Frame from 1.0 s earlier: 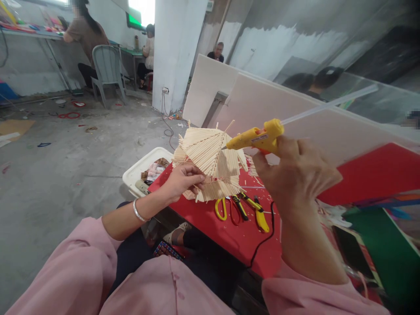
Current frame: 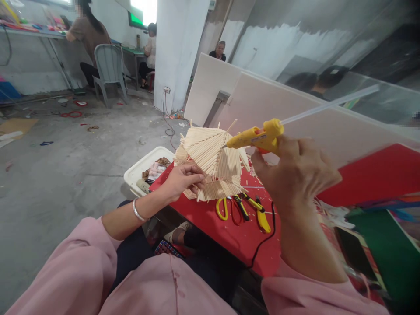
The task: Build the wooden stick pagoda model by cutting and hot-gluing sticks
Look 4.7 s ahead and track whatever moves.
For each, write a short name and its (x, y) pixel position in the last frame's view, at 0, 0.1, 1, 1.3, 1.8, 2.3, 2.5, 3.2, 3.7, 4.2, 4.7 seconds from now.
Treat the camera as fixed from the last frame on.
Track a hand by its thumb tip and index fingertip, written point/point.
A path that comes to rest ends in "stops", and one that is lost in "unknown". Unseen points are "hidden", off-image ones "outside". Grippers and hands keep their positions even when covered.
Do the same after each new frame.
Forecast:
yellow hot glue gun: (262, 137) (259, 139) (261, 133) (262, 133) (261, 131) (265, 131) (263, 128) (263, 127) (262, 127) stops
right hand: (260, 146)/(273, 137) (260, 148)/(273, 138) (262, 144)/(274, 134) (264, 143)/(276, 134) (265, 141)/(275, 132) (269, 141)/(279, 131) (266, 138)/(278, 128) (252, 138)/(276, 127) (266, 137)/(275, 125) stops

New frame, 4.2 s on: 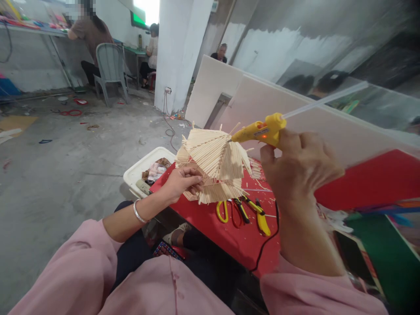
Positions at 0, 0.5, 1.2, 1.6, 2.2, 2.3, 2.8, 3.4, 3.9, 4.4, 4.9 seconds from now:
yellow hot glue gun: (264, 132) (264, 134) (266, 135) (266, 135) (267, 132) (268, 131) (259, 144) (248, 158) (244, 168) (241, 182) (244, 189)
left hand: (204, 179)/(201, 178) (203, 179)/(200, 179) (204, 179)/(200, 178) (202, 180)/(201, 178) (202, 179)/(198, 179) (202, 179)/(199, 178) (203, 180)/(198, 180) (202, 181)/(197, 181) (200, 182)/(195, 181) (198, 184)/(192, 183) (195, 185)/(191, 184)
right hand: (270, 141)/(278, 132) (270, 143)/(278, 133) (271, 145)/(280, 134) (267, 145)/(278, 136) (267, 141)/(279, 132) (265, 141)/(278, 132) (265, 150)/(272, 150) (264, 159)/(261, 159) (259, 168)/(257, 165) (263, 183)/(254, 176) (261, 188)/(253, 183)

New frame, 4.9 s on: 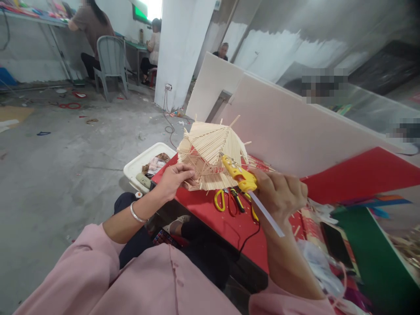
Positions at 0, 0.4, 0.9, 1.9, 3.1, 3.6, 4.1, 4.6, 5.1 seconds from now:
yellow hot glue gun: (241, 176) (241, 174) (242, 179) (248, 169) (248, 180) (246, 180) (241, 180) (260, 171) (253, 150)
left hand: (196, 172)/(192, 172) (197, 173)/(192, 172) (199, 170)/(197, 165) (206, 167)/(203, 161) stops
right hand: (257, 175)/(250, 170) (259, 173)/(250, 169) (251, 175)/(249, 172) (247, 167)/(248, 166) (244, 177)/(245, 176) (243, 177)/(243, 175) (242, 176)/(241, 175) (248, 175)/(256, 183) (251, 156)/(251, 150)

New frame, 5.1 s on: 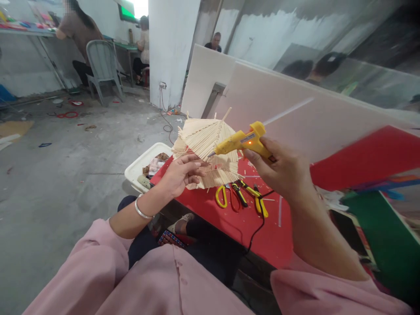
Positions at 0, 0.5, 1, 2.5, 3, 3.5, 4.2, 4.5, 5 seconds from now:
yellow hot glue gun: (247, 143) (239, 138) (237, 139) (236, 140) stops
right hand: (245, 150)/(245, 143) (233, 154)/(247, 138) (234, 154)/(245, 142) (232, 153)/(240, 141) (233, 153)/(242, 143) (232, 153)/(241, 145) (231, 153)/(242, 149) (230, 153)/(243, 152) (230, 153)/(241, 148)

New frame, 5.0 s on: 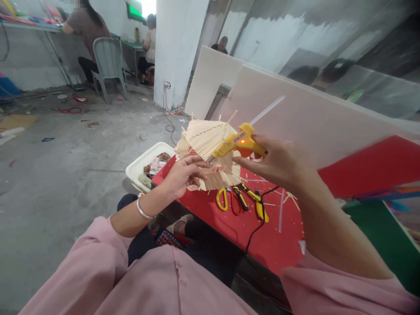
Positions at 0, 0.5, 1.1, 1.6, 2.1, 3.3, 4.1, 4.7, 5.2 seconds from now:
yellow hot glue gun: (239, 143) (241, 144) (243, 146) hidden hidden (254, 149) (253, 148) stops
right hand: (235, 156)/(246, 152) (237, 156)/(248, 155) (238, 157)/(256, 156) unknown

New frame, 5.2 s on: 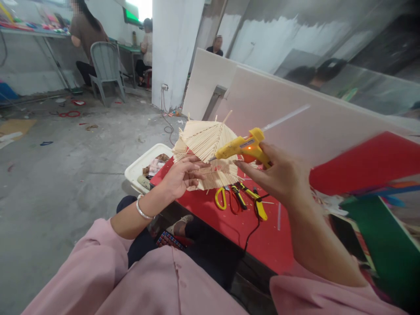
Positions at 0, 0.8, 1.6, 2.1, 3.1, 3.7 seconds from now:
yellow hot glue gun: (246, 146) (247, 148) (259, 167) (270, 195) (263, 191) (295, 224)
left hand: (200, 169)/(200, 159) (200, 168)/(200, 159) (200, 169)/(201, 160) (200, 169)/(192, 167) (240, 189)/(234, 193) (226, 221)/(229, 229)
right hand: (237, 160)/(247, 152) (237, 162)/(249, 159) (248, 180)/(261, 169) (264, 206)/(268, 197) (258, 203)/(256, 198) (291, 230)/(286, 239)

